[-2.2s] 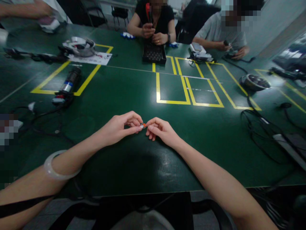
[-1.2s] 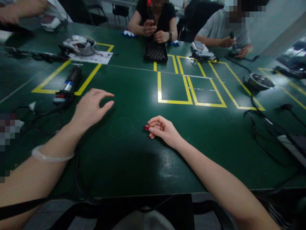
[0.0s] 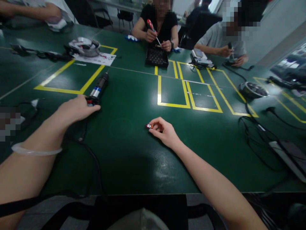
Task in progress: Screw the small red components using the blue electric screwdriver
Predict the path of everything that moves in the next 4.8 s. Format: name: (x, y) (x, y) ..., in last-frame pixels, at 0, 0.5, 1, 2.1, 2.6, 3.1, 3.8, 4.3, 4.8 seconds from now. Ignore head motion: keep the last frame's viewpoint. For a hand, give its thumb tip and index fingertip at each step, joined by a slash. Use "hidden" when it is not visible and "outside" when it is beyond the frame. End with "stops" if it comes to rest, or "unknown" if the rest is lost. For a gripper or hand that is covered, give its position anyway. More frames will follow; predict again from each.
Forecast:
blue and black electric screwdriver: (97, 91) (143, 113) (144, 115) (145, 115) (124, 100) (74, 82) stops
small red component: (149, 127) (149, 127) (144, 130) (142, 129) (118, 111) (70, 93) (71, 94) (132, 109) (149, 129)
left hand: (106, 106)/(92, 101) (140, 130)/(137, 113) (141, 135)/(141, 119) (143, 131)/(139, 120) (123, 112)/(115, 104) (79, 95)/(63, 89) (85, 94)/(69, 91) (130, 112)/(131, 108) (150, 133)/(150, 129)
right hand: (149, 131)/(150, 127) (150, 131)/(150, 126) (145, 133)/(145, 133) (155, 126)/(152, 124) (156, 126)/(153, 125) (155, 126)/(153, 126) (152, 127)/(151, 127) (153, 125)/(152, 125) (150, 128)/(152, 128)

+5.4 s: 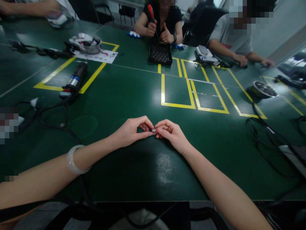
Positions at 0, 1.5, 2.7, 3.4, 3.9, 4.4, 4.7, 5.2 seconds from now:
blue and black electric screwdriver: (75, 80) (72, 81) (153, 117) (155, 119) (154, 119) (155, 119) (155, 119) (153, 117)
small red component: (154, 130) (154, 131) (154, 130) (150, 135) (148, 134) (148, 134) (149, 133) (144, 129)
left hand: (153, 134)/(153, 130) (82, 92)/(60, 91) (146, 134)/(146, 115) (146, 138)/(148, 118) (146, 138)/(148, 118) (147, 138)/(149, 119) (149, 136)/(148, 120) (146, 131)/(143, 118)
right hand: (157, 129)/(156, 128) (155, 134)/(157, 130) (156, 133)/(159, 131) (151, 138)/(149, 138) (151, 137)/(147, 136) (150, 136)/(147, 136) (153, 136)/(147, 133) (158, 134)/(153, 130)

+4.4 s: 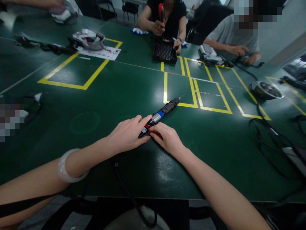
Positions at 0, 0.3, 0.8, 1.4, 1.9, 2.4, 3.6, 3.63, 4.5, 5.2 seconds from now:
blue and black electric screwdriver: (158, 116) (158, 116) (156, 114) (107, 85) (91, 81) (91, 81) (91, 81) (91, 81) (89, 81) (129, 96)
small red component: (150, 131) (151, 131) (146, 127) (101, 96) (89, 93) (113, 90) (154, 133) stops
left hand: (148, 135)/(151, 117) (151, 134)/(150, 117) (148, 129)/(146, 116) (110, 98)/(95, 89) (101, 93)/(84, 86) (118, 96)/(117, 91) (152, 134)/(153, 133) (152, 134)/(154, 132) (95, 93)/(80, 87) (130, 113)/(122, 103)
right hand: (152, 134)/(149, 133) (155, 134)/(149, 131) (160, 132)/(155, 128) (163, 130)/(159, 126) (162, 129)/(159, 125) (160, 129)/(158, 126) (154, 134)/(156, 131) stops

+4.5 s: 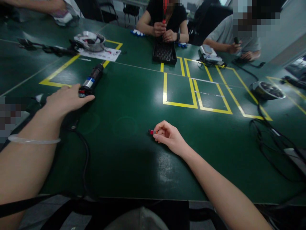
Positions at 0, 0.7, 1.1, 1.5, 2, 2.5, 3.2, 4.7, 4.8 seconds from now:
blue and black electric screwdriver: (89, 82) (129, 97) (151, 112) (151, 113) (154, 117) (154, 117) (156, 117) (87, 80) (87, 80)
small red component: (152, 132) (152, 132) (153, 134) (151, 132) (150, 134) (150, 134) (150, 132) (85, 92) (85, 92)
left hand: (95, 94)/(80, 88) (130, 113)/(122, 104) (146, 132)/(145, 113) (145, 132)/(146, 115) (145, 137)/(150, 120) (145, 137)/(150, 119) (151, 137)/(149, 119) (92, 94)/(77, 84) (92, 95)/(80, 86)
right hand: (152, 137)/(156, 133) (152, 136)/(155, 133) (154, 137)/(154, 137) (153, 136)/(151, 135) (152, 137)/(150, 136) (153, 136)/(150, 136) (153, 134)/(154, 136) (159, 132)/(159, 135) (159, 132)/(159, 135)

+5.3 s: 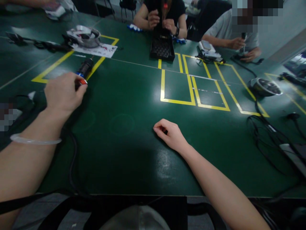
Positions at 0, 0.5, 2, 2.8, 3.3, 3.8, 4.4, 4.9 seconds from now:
blue and black electric screwdriver: (80, 74) (80, 74) (76, 77) (138, 104) (150, 114) stops
small red component: (83, 82) (147, 129) (148, 132) (148, 130) (147, 132) (144, 130) stops
left hand: (89, 87)/(82, 82) (147, 134)/(148, 127) (90, 97)/(70, 85) (134, 122)/(132, 107) (142, 134)/(143, 118) (142, 134)/(143, 118) (144, 133)/(143, 119) (143, 131)/(141, 117)
right hand: (156, 129)/(155, 132) (148, 134)/(149, 130) (149, 136)/(152, 132) (148, 134)/(152, 130) (148, 135)/(148, 136) (146, 134)/(143, 134) (146, 132)/(143, 134) (151, 132)/(146, 131)

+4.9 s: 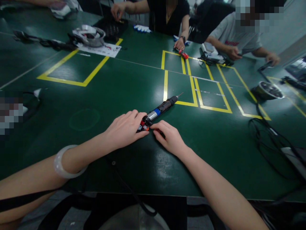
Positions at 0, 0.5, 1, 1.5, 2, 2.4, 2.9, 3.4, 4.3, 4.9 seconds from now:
blue and black electric screwdriver: (154, 114) (127, 92) (90, 77) (88, 76) (88, 76) (88, 76) (88, 76) (88, 76) (93, 80) (143, 103)
small red component: (146, 128) (121, 103) (87, 89) (89, 89) (130, 103) (150, 127) (151, 127) (151, 132) (151, 132) (152, 128)
left hand: (147, 131)/(145, 117) (125, 105)/(117, 94) (96, 89)/(80, 82) (96, 91)/(84, 87) (131, 107)/(131, 102) (148, 130)/(152, 126) (149, 130)/(151, 128) (148, 133)/(148, 134) (103, 97)/(88, 90) (139, 121)/(134, 108)

